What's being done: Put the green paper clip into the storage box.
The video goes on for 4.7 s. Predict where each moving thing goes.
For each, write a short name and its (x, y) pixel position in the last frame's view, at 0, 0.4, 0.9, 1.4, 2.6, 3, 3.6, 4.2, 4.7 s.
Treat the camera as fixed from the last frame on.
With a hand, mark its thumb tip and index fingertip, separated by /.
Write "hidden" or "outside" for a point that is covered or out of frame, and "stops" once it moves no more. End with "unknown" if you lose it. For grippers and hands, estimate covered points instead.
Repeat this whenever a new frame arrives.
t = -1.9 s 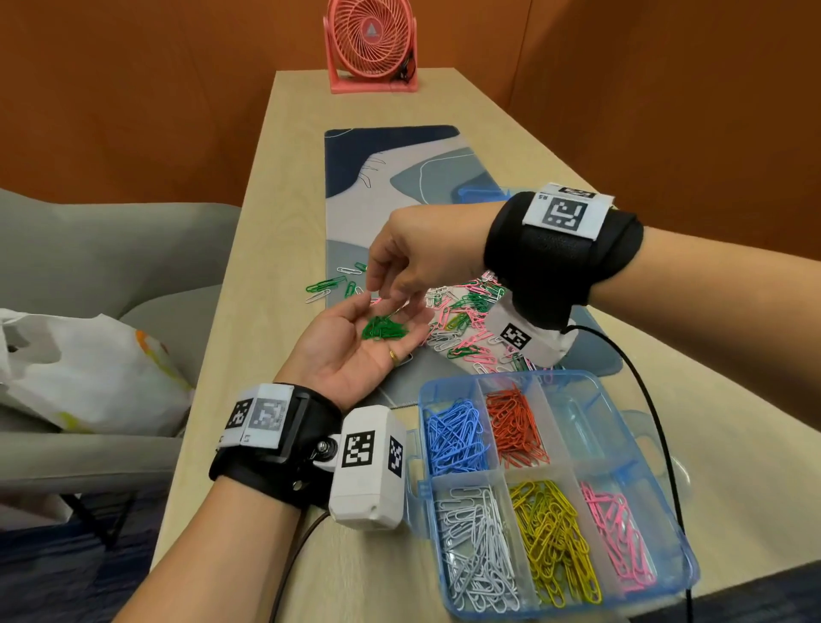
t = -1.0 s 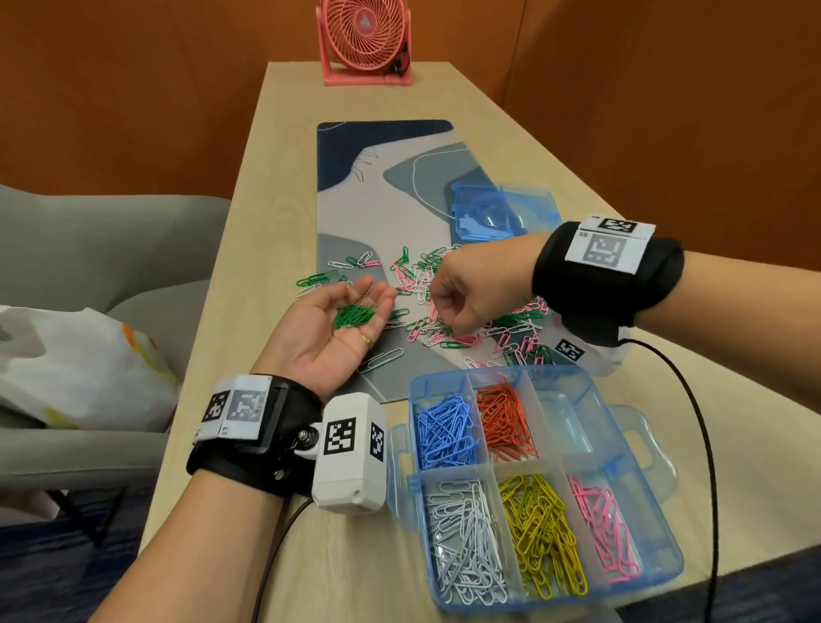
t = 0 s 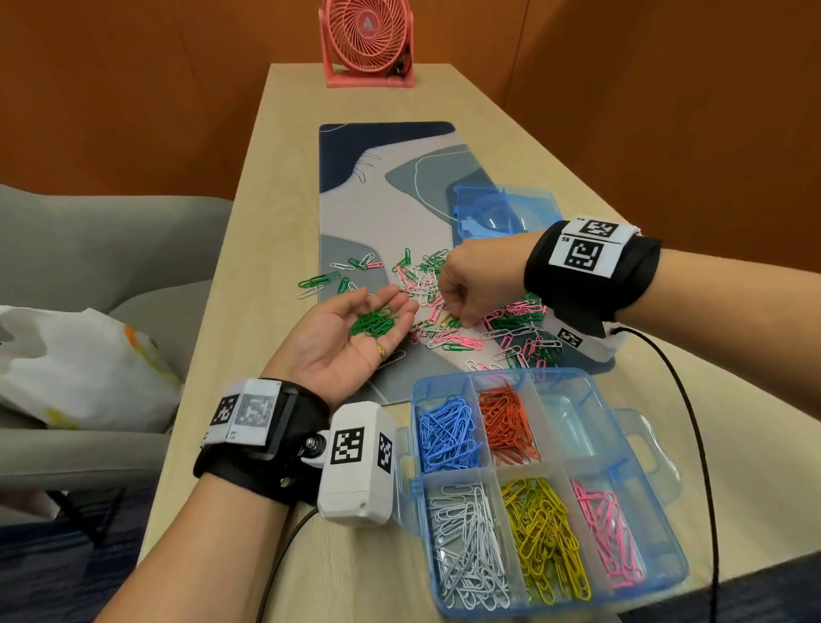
green paper clip: (455, 347) (455, 347) (455, 347) (455, 347) (455, 347) (457, 345) (511, 357) (494, 337) (481, 332)
left hand: (374, 289)/(404, 292) (372, 288)/(402, 292) (370, 287)/(402, 291) (372, 286)/(404, 292) (371, 287)/(402, 291) (376, 286)/(407, 292) (390, 293)/(422, 296) (385, 289)/(420, 295) (380, 288)/(413, 294)
right hand: (460, 319)/(457, 314) (464, 318)/(462, 315) (458, 321)/(454, 317) (464, 316)/(455, 315) (465, 327)/(462, 326) (470, 337)/(463, 335) (519, 356)/(502, 354) (498, 336)/(499, 330) (489, 337)/(484, 328)

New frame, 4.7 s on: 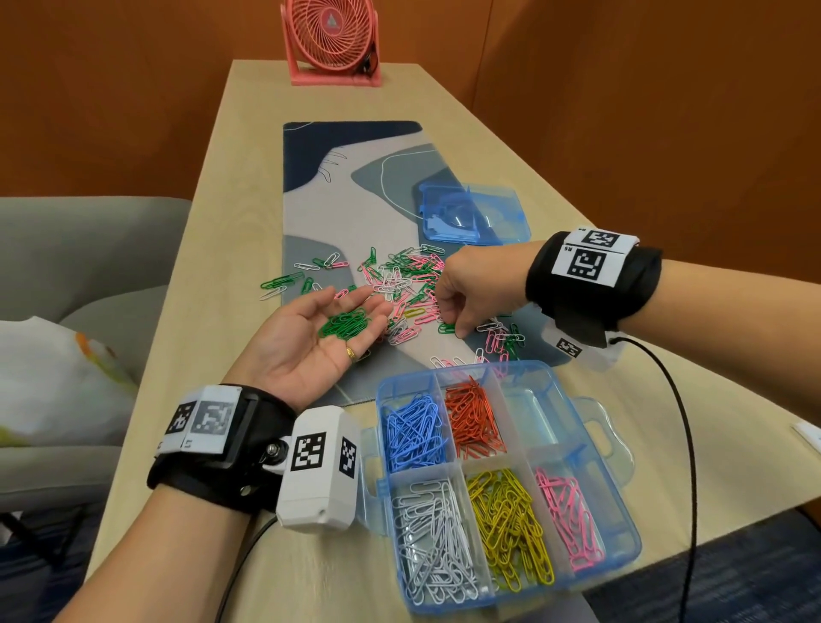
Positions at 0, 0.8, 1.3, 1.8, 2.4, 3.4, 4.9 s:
bunch of green paper clips: (344, 324) (355, 331) (318, 319) (309, 315) (284, 307) (299, 311) (275, 306)
green paper clip: (446, 329) (384, 306) hidden hidden hidden hidden hidden
left hand: (342, 288)/(377, 293) (355, 293)/(390, 297) (331, 287)/(347, 281) (325, 290)/(335, 277) (286, 275)/(305, 267) (303, 282)/(322, 277) (266, 282)/(294, 270)
right hand: (454, 334)/(449, 325) (397, 299)/(386, 304) (397, 280)/(382, 289) (415, 307)/(403, 308) (394, 315)/(396, 315) (355, 279)/(343, 278) (356, 285)/(344, 292)

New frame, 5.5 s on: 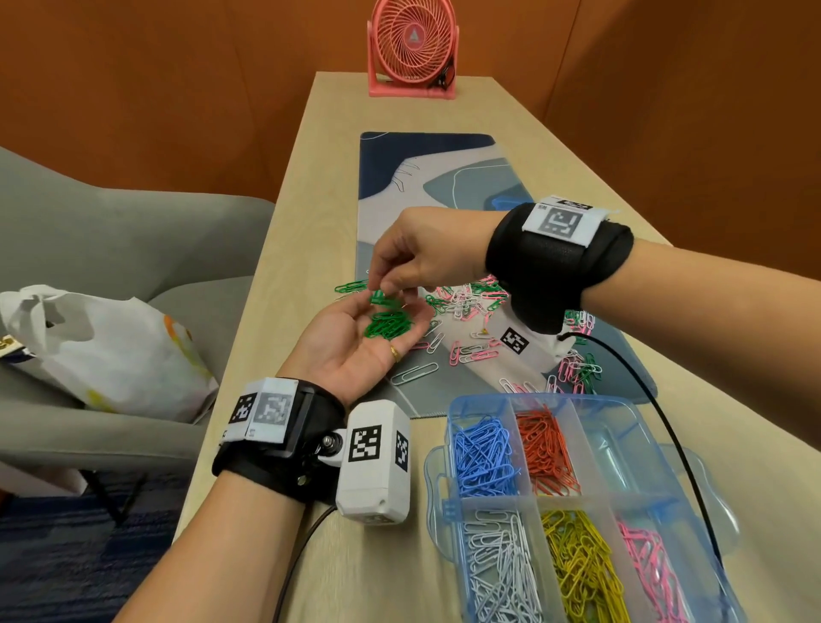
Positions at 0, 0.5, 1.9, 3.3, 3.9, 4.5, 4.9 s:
bunch of green paper clips: (387, 324) (358, 311) (360, 311) (379, 318) (335, 307) stops
left hand: (383, 287)/(415, 285) (348, 287)/(381, 279) (347, 285)/(383, 280) (369, 289)/(405, 285) (330, 285)/(353, 272) (332, 285)/(356, 273) (326, 283)/(351, 272)
right hand: (384, 284)/(374, 289) (425, 334)/(421, 327) (444, 327)/(446, 324) (415, 291)/(406, 289) (414, 296)/(401, 300) (425, 298)/(426, 302) (423, 305)/(424, 306)

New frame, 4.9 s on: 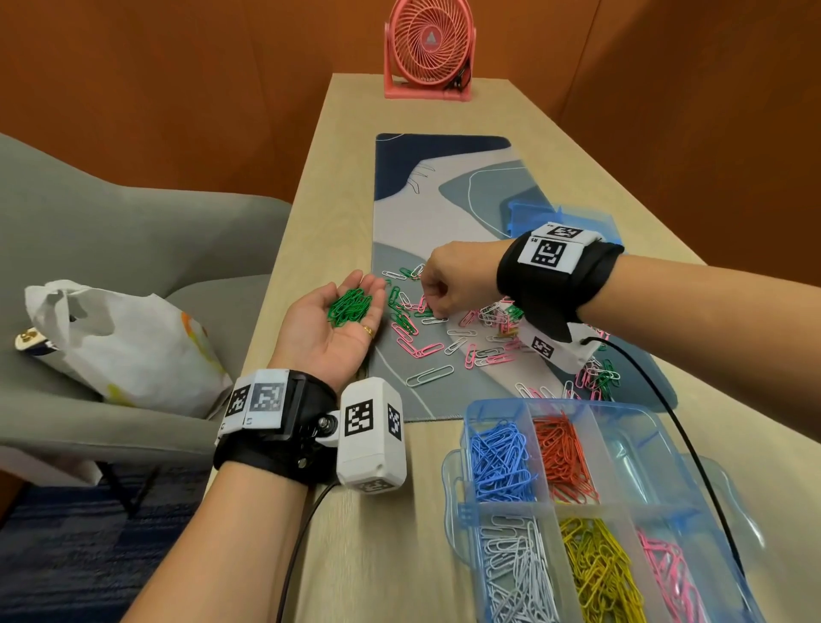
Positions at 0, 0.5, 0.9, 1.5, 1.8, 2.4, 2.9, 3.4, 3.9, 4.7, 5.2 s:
bunch of green paper clips: (349, 307) (338, 303) (335, 302) (344, 304) (373, 311) (289, 299) (303, 299) (306, 301) (326, 303) (335, 304) (336, 304)
green paper clip: hidden (364, 358) (364, 358) (364, 363) (364, 365) (363, 369) (365, 370) (366, 337) hidden hidden hidden
left hand: (343, 283)/(369, 272) (329, 278)/(357, 269) (328, 277)/(354, 268) (340, 280)/(366, 272) (367, 285)/(393, 276) (275, 275)/(303, 261) (291, 274)/(321, 264) (293, 275)/(323, 266) (318, 279)/(346, 272) (322, 283)/(353, 273) (324, 282)/(354, 273)
right hand: (438, 307)/(439, 308) (440, 302)/(441, 305) (405, 309)/(415, 313) (419, 294)/(423, 291) (393, 285)/(383, 278) (366, 355)/(353, 355) (366, 357)/(367, 354) (369, 330)/(359, 331) (345, 284)/(339, 279) (394, 301)/(401, 296) (405, 278)/(406, 279)

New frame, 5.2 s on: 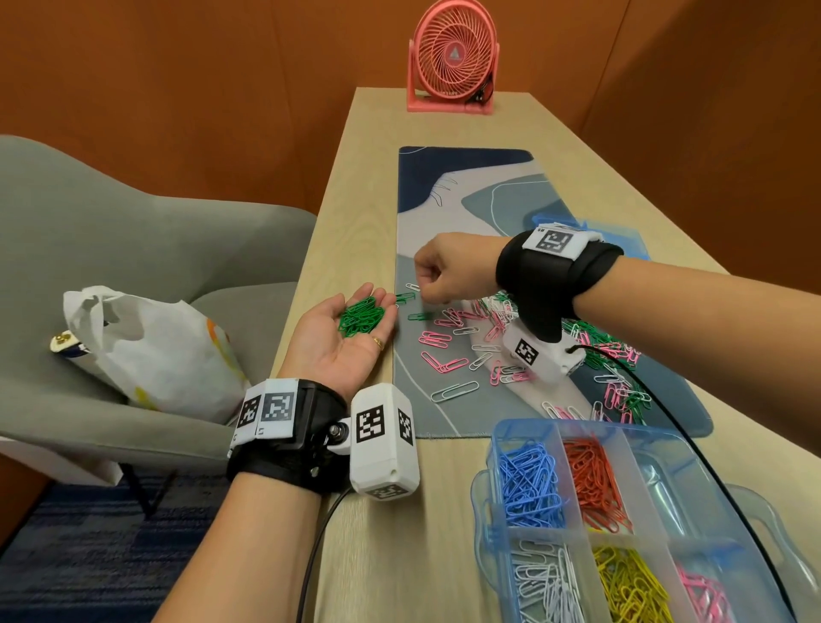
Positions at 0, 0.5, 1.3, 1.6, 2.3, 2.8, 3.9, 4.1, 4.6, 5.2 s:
bunch of green paper clips: (361, 316) (359, 316) (351, 315) (353, 315) (343, 313) (346, 314) (374, 320) (375, 321) (386, 324) (387, 324)
left hand: (349, 294)/(380, 286) (346, 294)/(377, 286) (340, 294)/(369, 281) (341, 293)/(370, 283) (330, 291)/(359, 280) (332, 292)/(362, 281) (365, 295)/(392, 283) (368, 297)/(400, 286) (379, 302)/(409, 295) (380, 302)/(410, 295)
right hand: (429, 292)/(431, 293) (425, 312)/(413, 303) (408, 273)/(399, 276) (406, 303)/(402, 298) (404, 300)/(404, 298) (401, 288)/(398, 283) (378, 294)/(361, 291) (415, 263)/(404, 270) (440, 283)/(440, 288) (439, 289)/(444, 293)

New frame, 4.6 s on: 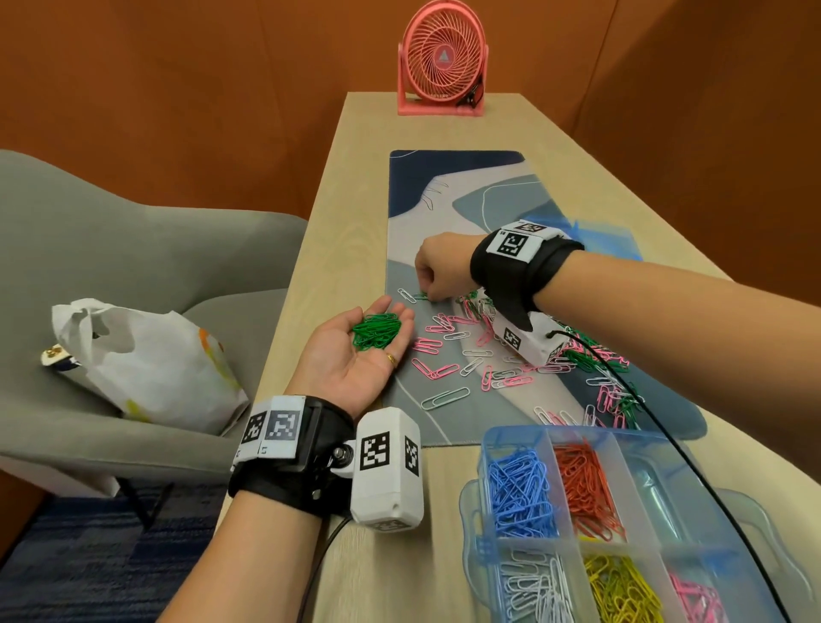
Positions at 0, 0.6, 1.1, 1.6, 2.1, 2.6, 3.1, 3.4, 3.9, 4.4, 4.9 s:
bunch of green paper clips: (376, 331) (376, 331) (376, 330) (376, 331) (388, 334) (397, 340) (392, 340) (393, 341) (392, 338) stops
green paper clip: (471, 290) (471, 290) (471, 290) (466, 290) (414, 276) (410, 270) (411, 279) (409, 277) (407, 282) (405, 283) (409, 293)
left hand: (368, 309)/(398, 301) (369, 309)/(399, 302) (370, 308)/(398, 301) (369, 307)/(399, 298) (399, 304)/(413, 302) (409, 307)/(421, 309) (401, 306)/(406, 315) (402, 304)/(408, 315) (395, 299)/(407, 310) (396, 302)/(403, 305) (396, 300)/(400, 303)
right hand: (431, 288)/(430, 292) (429, 294)/(434, 298) (478, 256)/(473, 267) (459, 268)/(460, 270) (416, 281)/(416, 278) (413, 278)/(407, 264) (416, 287)/(414, 274) (412, 283)/(412, 272) (410, 286)/(414, 273) (411, 289)/(410, 276) (408, 284)/(403, 280)

